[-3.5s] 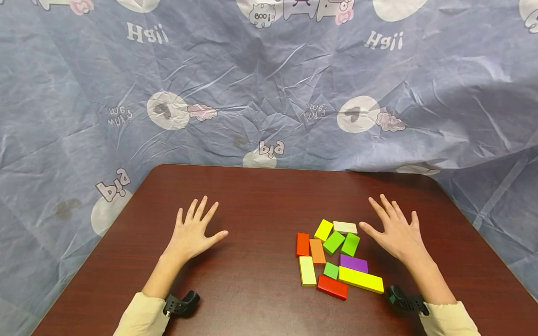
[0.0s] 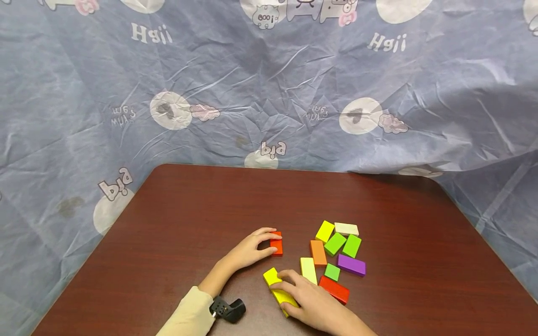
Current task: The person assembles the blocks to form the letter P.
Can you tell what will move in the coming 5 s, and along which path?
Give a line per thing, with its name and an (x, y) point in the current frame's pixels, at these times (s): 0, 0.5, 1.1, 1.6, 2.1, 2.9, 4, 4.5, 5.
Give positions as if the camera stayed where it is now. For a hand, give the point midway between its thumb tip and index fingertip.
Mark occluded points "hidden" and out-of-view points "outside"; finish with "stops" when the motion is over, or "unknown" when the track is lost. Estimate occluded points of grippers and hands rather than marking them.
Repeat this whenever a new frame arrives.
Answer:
long yellow block: (281, 291) (277, 276) stops
pale yellow block: (308, 271) (308, 271) (308, 271) (308, 273) (302, 273) (298, 254) (297, 232) (278, 219) (274, 222)
right hand: (281, 296) (278, 280) (277, 281) (308, 268) (311, 273) (302, 259) (302, 236) (283, 222) (279, 227)

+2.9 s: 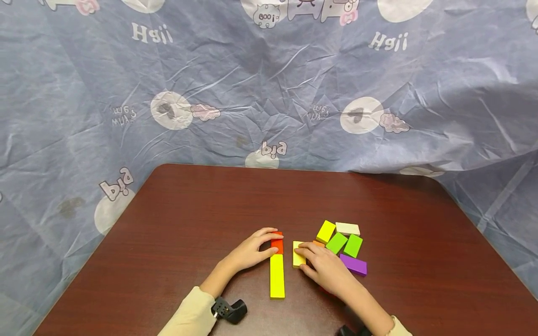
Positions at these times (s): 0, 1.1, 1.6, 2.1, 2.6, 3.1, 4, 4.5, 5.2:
short red block: (277, 243) (276, 242) (276, 242) (277, 242) (283, 244) (293, 247) stops
long yellow block: (277, 276) (277, 276) (277, 276) (278, 276) (285, 278) (295, 281) stops
pale yellow block: (299, 254) (298, 232) (279, 219) (275, 222) (282, 223) (292, 225) stops
short yellow block: (326, 231) (326, 231) (326, 231) (326, 231) (326, 231) (326, 231) (326, 230) (314, 227) (310, 213)
left hand: (287, 244) (284, 266) (285, 266) (285, 266) (292, 268) (302, 271) stops
right hand: (303, 259) (303, 236) (284, 222) (280, 227) (286, 229) (297, 231) (325, 229) (319, 231) (313, 222)

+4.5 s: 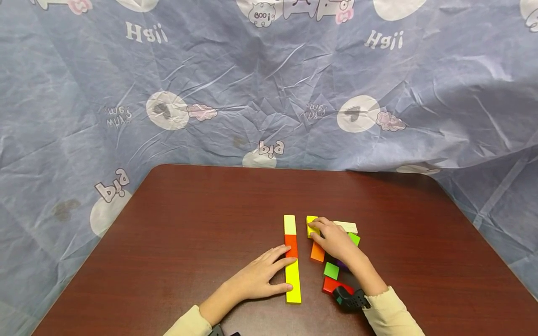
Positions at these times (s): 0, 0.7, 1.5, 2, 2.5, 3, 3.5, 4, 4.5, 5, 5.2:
short yellow block: (312, 226) (307, 212) (288, 205) (288, 206) (290, 208) stops
cream block: (346, 227) (346, 227) (346, 227) (346, 227) (346, 227) (346, 227) (337, 221) (328, 216) (314, 215) (309, 197) (302, 192)
right hand: (316, 230) (311, 221) (296, 213) (294, 216) (296, 219) (300, 221) (335, 224) (326, 225) (318, 225) (313, 207) (308, 202)

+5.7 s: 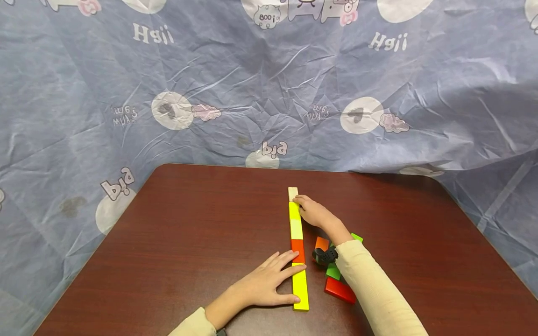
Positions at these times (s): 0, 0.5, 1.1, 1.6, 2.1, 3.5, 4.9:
short red block: (298, 250) (297, 250) (302, 258) (306, 264) stops
long yellow block: (300, 286) (300, 286) (305, 296) (308, 304) stops
pale yellow block: (296, 230) (296, 230) (300, 234) (304, 240) stops
short yellow block: (294, 211) (294, 211) (299, 214) (303, 220) stops
cream block: (293, 194) (293, 195) (297, 198) (301, 203) stops
orange block: (321, 245) (321, 245) (321, 245) (321, 245) (321, 245) (321, 219) (314, 201)
right hand: (302, 204) (300, 207) (305, 211) (309, 218) (315, 221) (328, 223) (320, 208)

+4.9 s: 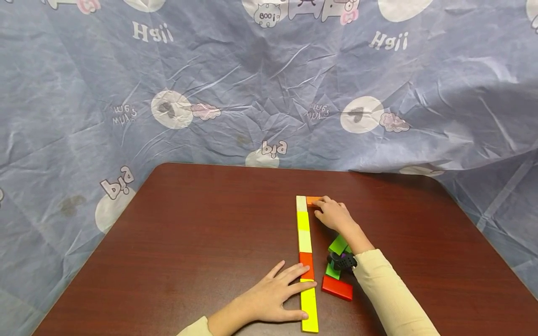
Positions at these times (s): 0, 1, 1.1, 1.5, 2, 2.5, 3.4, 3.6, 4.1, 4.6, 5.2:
green rectangular block: (338, 245) (338, 245) (336, 247) (336, 240) (328, 230) (330, 221) (335, 206) stops
green rectangular block: (354, 245) (354, 245) (354, 245) (354, 245) (354, 245) (354, 245) (354, 245) (354, 245) (354, 245) (352, 245) (347, 233)
right hand: (320, 207) (337, 224) (343, 233) (341, 240) (336, 231) (337, 228) (342, 214) (341, 214) (343, 214) (352, 246) (350, 243)

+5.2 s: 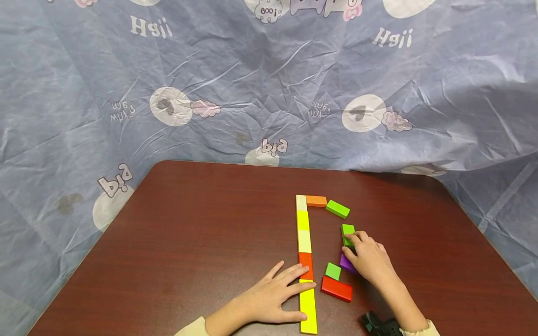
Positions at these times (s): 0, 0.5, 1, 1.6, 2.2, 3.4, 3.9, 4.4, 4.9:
green rectangular block: (348, 234) (352, 226) stops
purple block: (346, 262) (346, 262) (346, 262) (354, 264) (366, 250) (363, 246) stops
small green square block: (333, 272) (333, 272) (333, 272) (333, 272) (333, 272) (333, 272) (333, 272) (330, 273) (317, 252)
right hand: (351, 244) (359, 237) (359, 235) (355, 263) (368, 248) (364, 245) (364, 241) (328, 274) (321, 263)

